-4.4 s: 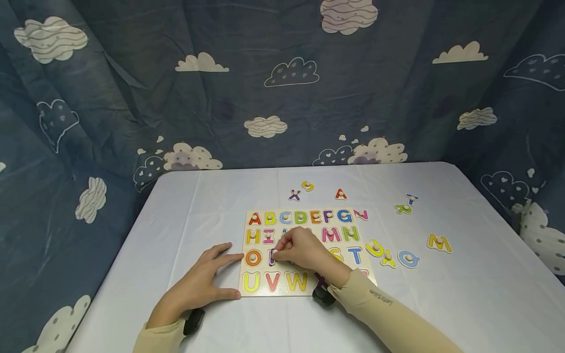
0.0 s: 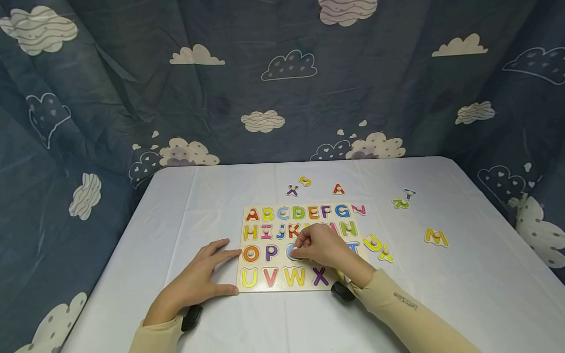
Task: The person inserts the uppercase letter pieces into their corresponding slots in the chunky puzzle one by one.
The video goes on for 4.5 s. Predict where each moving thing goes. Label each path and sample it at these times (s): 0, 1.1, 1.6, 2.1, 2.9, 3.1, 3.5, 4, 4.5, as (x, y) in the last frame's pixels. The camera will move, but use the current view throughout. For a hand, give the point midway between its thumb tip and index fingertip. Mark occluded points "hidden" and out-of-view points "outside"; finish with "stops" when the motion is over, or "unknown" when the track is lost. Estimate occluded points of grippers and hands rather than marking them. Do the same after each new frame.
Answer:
green letter R piece: (401, 204) (401, 204) hidden hidden (400, 205) (399, 206) (387, 207) (352, 229) (322, 248)
right hand: (303, 252) (314, 238) (382, 201) (407, 204) (412, 207) (411, 206) (395, 207) (360, 226) (332, 245)

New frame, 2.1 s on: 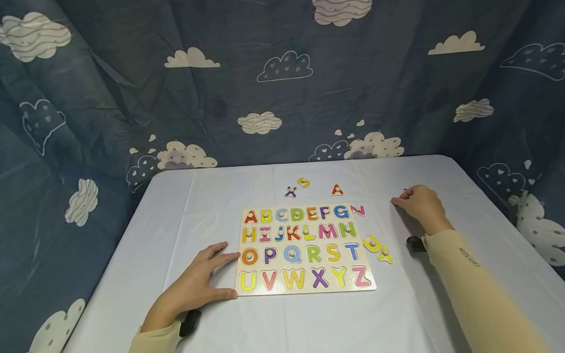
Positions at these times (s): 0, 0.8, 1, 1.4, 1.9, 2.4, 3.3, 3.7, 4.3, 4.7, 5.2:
green letter R piece: hidden (399, 205) (398, 206) (386, 207) (350, 230) (321, 249) (313, 254) stops
right hand: (406, 204) (411, 206) (410, 205) (394, 206) (358, 227) (331, 246) (320, 251) (319, 225) (314, 182) stops

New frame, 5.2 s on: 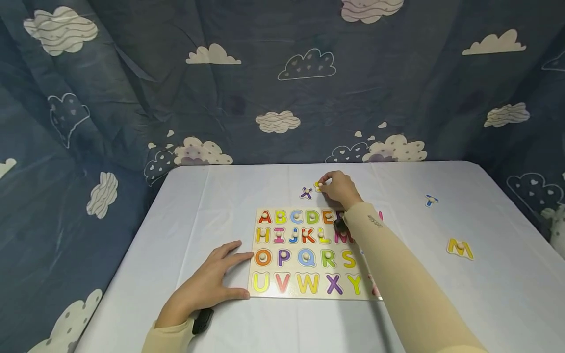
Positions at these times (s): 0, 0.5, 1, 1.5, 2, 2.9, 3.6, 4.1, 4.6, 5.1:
yellow letter S piece: (320, 185) (330, 189) (341, 203) (344, 225) (348, 253) (349, 258) stops
right hand: (328, 186) (340, 189) (349, 203) (352, 224) (355, 250) (355, 260) (394, 215) (439, 197) stops

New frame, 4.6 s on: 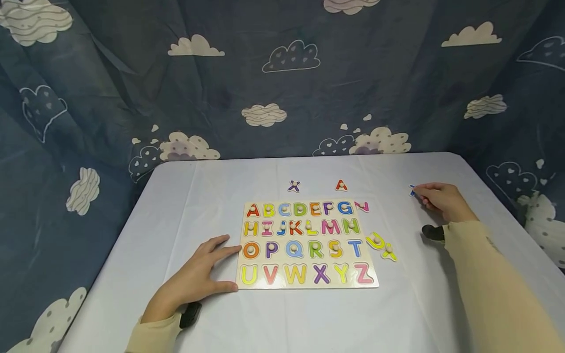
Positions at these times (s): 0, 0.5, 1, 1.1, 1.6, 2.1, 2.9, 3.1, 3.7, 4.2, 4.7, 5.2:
blue letter T piece: (415, 190) (413, 190) (413, 189) (413, 190) (400, 197) (382, 213) (355, 245) stops
right hand: (424, 190) (421, 191) (420, 192) (420, 192) (408, 197) (387, 214) (364, 243) (363, 245) (361, 248) (365, 244) (384, 237) (382, 242)

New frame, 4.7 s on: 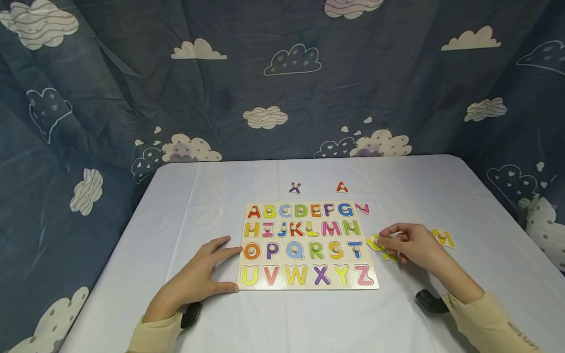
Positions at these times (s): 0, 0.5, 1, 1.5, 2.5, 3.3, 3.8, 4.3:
yellow letter U piece: (374, 243) (374, 244) (374, 244) (375, 240) (320, 248) (265, 269) (251, 276) (248, 276)
right hand: (385, 239) (382, 243) (382, 244) (382, 240) (330, 248) (275, 268) (264, 275) (259, 278)

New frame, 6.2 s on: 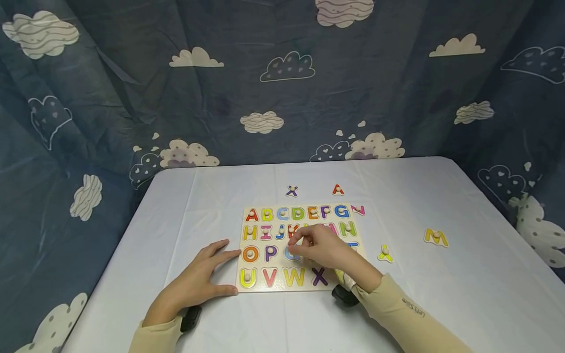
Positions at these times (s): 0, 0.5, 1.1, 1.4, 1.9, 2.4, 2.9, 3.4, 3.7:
red letter V piece: (337, 189) (336, 189) (336, 189) (336, 189) (339, 190) (339, 190) (334, 192) (319, 214) (307, 233)
right hand: (297, 248) (338, 200) (346, 193) (345, 193) (349, 191) (349, 192) (343, 190) (329, 213) (318, 231)

